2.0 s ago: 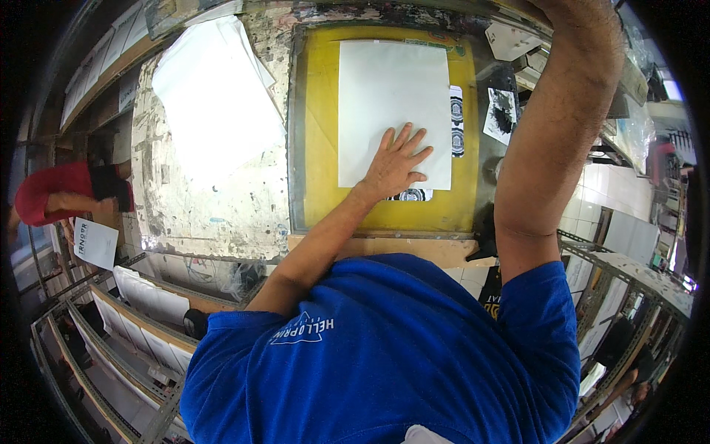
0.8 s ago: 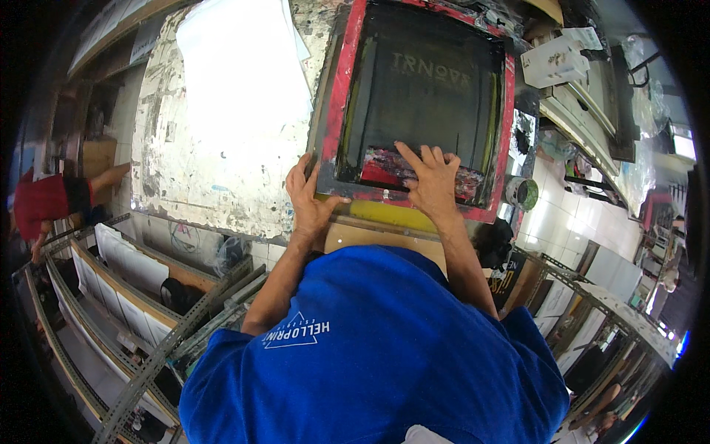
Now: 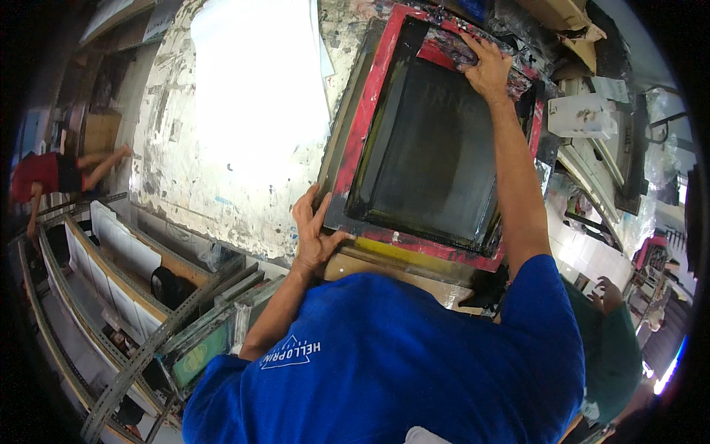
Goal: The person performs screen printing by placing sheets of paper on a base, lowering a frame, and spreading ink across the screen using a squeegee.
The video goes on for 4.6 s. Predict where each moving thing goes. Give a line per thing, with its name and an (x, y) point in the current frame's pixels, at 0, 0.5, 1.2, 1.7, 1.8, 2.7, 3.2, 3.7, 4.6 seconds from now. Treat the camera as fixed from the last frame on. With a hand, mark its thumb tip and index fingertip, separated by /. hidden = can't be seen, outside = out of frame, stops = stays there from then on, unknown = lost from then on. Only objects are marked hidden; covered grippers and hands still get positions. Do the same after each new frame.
red screen printing frame: (435, 139) (437, 143) (499, 173) (531, 138) (538, 130) (592, 55) (588, 56) (587, 51) hidden
ink-stained red squeegee: (475, 62) (492, 55) (543, 182) hidden hidden hidden hidden hidden hidden
white paper sheet: hidden hidden (473, 262) (445, 155) (446, 154) (269, 149) (204, 225) stops
white paper sheet: hidden hidden hidden hidden hidden hidden (262, 60) (259, 81) (439, 149)
left hand: (353, 236)/(331, 193) (353, 236)/(326, 192) (365, 178)/(267, 102) (408, 67)/(398, 48) (408, 69)/(402, 56) (179, 144)/(182, 143) (230, 99)/(215, 94) (293, 84)/(288, 83) (438, 202)/(458, 179)
right hand: (464, 63)/(461, 32) (490, 56)/(493, 29) (529, 208)/(560, 154) unknown

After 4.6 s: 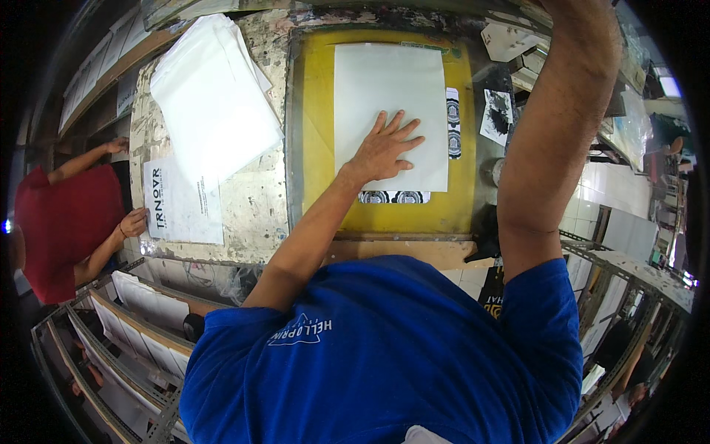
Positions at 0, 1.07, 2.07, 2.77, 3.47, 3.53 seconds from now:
ink-stained red squeegee: hidden hidden (403, 179) (398, 45) (410, 36) (414, 52)
left hand: (410, 167)/(421, 138) (409, 168)/(416, 132) (333, 215)/(301, 182) (336, 222)/(303, 190) (336, 222)/(297, 190) (335, 222)/(295, 190)

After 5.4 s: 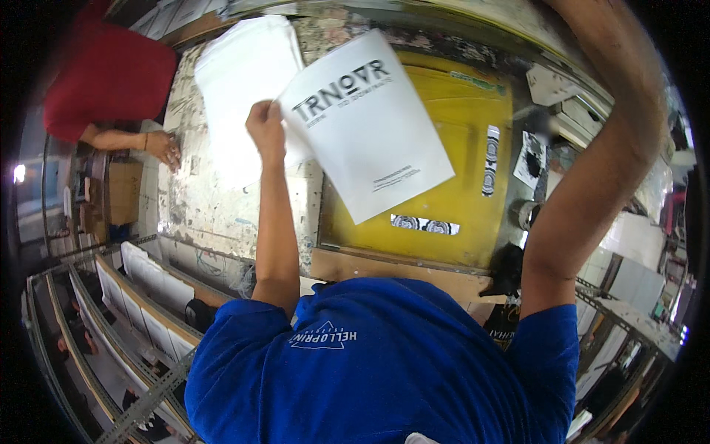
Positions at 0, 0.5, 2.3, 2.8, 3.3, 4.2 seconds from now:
red screen printing frame: hidden outside hidden hidden hidden (428, 137)
white paper sheet: (368, 125) (250, 176) (178, 141) (178, 141) hidden hidden
white paper sheet: hidden hidden (432, 144) (433, 145) (443, 155) hidden
left hand: (275, 104)/(276, 104) (179, 192)/(173, 196) (450, 197)/(461, 166) (451, 202)/(463, 169) (445, 177)/(426, 118) (358, 232)/(337, 198)

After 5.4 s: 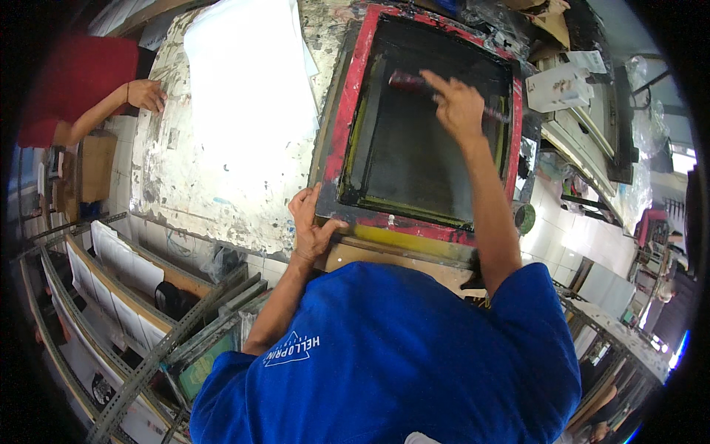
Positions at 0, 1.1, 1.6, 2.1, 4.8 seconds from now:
red screen printing frame: (424, 124) hidden hidden (502, 5) hidden
white paper sheet: hidden (422, 138) (415, 121) (245, 153) hidden
left hand: (348, 225)/(318, 186) (391, 60)/(386, 46) (337, 49)/(336, 49) (166, 154)/(166, 155) (421, 167)/(383, 97)
right hand: (437, 98)/(423, 72) (553, 34)/outside (568, 33)/outside (576, 41)/(591, 11) unknown

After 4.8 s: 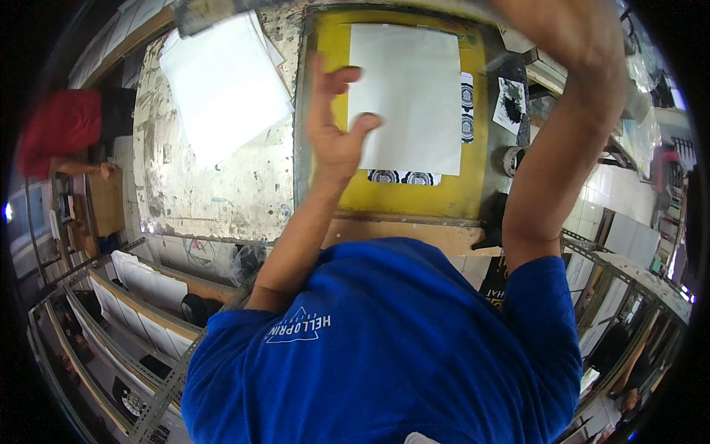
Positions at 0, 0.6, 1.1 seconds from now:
ink-stained red squeegee: hidden (413, 162) (417, 91)
left hand: (388, 119)/(336, 62) (340, 193)/(307, 156) (339, 198)/(312, 164)

